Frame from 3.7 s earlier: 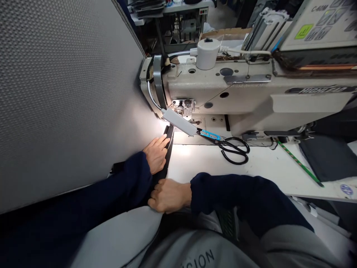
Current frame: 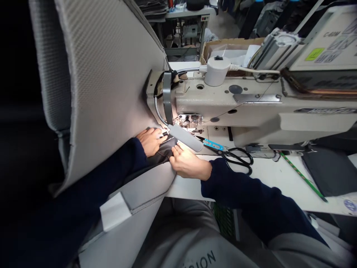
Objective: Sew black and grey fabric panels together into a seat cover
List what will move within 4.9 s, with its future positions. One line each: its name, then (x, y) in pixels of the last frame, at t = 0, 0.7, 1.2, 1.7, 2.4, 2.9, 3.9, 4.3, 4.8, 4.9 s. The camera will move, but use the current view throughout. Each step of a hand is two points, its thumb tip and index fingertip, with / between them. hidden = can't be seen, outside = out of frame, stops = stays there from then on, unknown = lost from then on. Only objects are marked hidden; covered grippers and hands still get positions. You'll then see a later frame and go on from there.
grey and black seat cover: (109, 112) (87, 111) (85, 113) (89, 124) (70, 120) (80, 124) (92, 123) (84, 124) (87, 117) (88, 119)
left hand: (160, 144)/(166, 138) (169, 150)/(167, 151) (170, 151)/(168, 150) (172, 150)/(172, 149) (131, 165)/(135, 161) (172, 161)/(169, 160) (172, 147)/(170, 146) unknown
right hand: (176, 164)/(175, 162) (170, 158)/(169, 155) (176, 172)/(172, 163) (189, 195)/(173, 204) (166, 179)/(154, 174) (166, 183)/(154, 175) (174, 164)/(172, 162) (176, 158)/(174, 158) (163, 190)/(154, 179) (163, 189)/(156, 178)

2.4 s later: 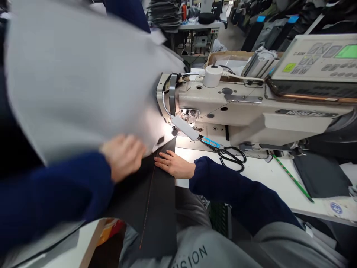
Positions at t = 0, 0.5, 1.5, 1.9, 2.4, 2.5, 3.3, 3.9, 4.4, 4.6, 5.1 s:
grey and black seat cover: (98, 108) (102, 113) (110, 114) (104, 115) (107, 108) (108, 110) (103, 128) (105, 122) (102, 116) (101, 114) (110, 130)
left hand: (140, 147)/(142, 147) (173, 153)/(170, 153) (174, 141)/(172, 142) unknown
right hand: (166, 169)/(156, 164) (166, 173)/(156, 165) (175, 157)/(172, 155) (176, 152)/(175, 152) (162, 178)/(156, 168) (163, 177)/(158, 167) (166, 177)/(162, 168) (170, 182)/(166, 177) (162, 189)/(156, 179) (161, 188)/(155, 179) (163, 188)/(160, 179)

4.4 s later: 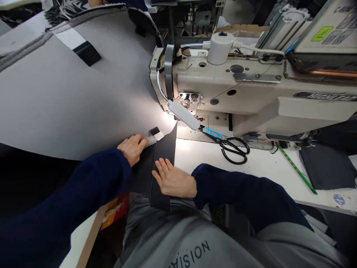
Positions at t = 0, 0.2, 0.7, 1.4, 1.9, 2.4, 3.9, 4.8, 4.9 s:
grey and black seat cover: (89, 100) (87, 98) (100, 117) (103, 113) (102, 104) (104, 103) (102, 102) (109, 99) (110, 100)
left hand: (139, 149)/(145, 144) (133, 146)/(140, 141) (157, 164)/(163, 155) (165, 148)/(169, 138) (168, 134)/(169, 132) (170, 135)/(170, 132) (172, 133)/(174, 130) (158, 155)/(166, 148) (161, 155)/(168, 152)
right hand: (161, 180)/(154, 170) (160, 179)/(153, 170) (161, 178)/(158, 169) (166, 168)/(165, 168) (167, 153)/(165, 154) (168, 157)/(166, 156) (164, 162)/(161, 162) (148, 187)/(155, 164) (146, 185)/(154, 165)

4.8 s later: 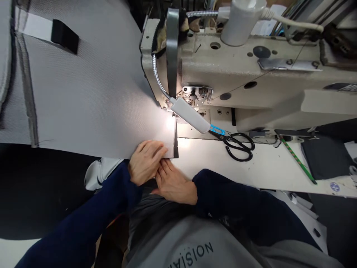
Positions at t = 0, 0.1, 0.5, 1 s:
grey and black seat cover: (89, 97) (90, 97) (90, 96) (85, 86)
left hand: (158, 158)/(166, 150) (161, 158)/(168, 153) (162, 155)/(170, 153) (164, 142)/(170, 142)
right hand: (150, 194)/(155, 168) (148, 192)/(154, 168) (146, 187)/(149, 169) (148, 169)/(151, 156)

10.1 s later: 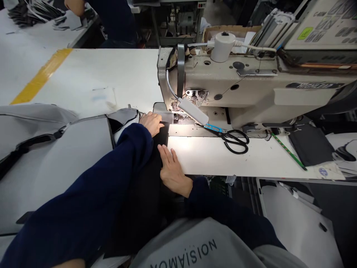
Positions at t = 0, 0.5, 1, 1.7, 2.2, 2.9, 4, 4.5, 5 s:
grey and black seat cover: (61, 164) (70, 155) (79, 154) (77, 160) (94, 156) (90, 158) (90, 158) (90, 158) (91, 154)
black rectangular fabric panel: (146, 190) (151, 185) (160, 180) (156, 184) (166, 177) (164, 176) stops
small black strap: hidden hidden hidden hidden hidden (205, 142) (180, 147) (181, 144) (174, 119)
left hand: (162, 124)/(160, 121) (165, 120)/(164, 120) (171, 117)/(171, 117) (172, 142)/(173, 127) (179, 136)/(175, 125) (188, 141)/(189, 143) (172, 150)/(174, 154) (181, 145)/(179, 146) (173, 122)/(172, 123)
right hand: (162, 167)/(159, 160) (166, 168)/(166, 167) (178, 160)/(174, 160) (172, 168)/(169, 162) (196, 141)/(192, 141) (208, 135)/(209, 137) (189, 144)/(189, 146) (187, 143)/(186, 146) (180, 167)/(168, 157)

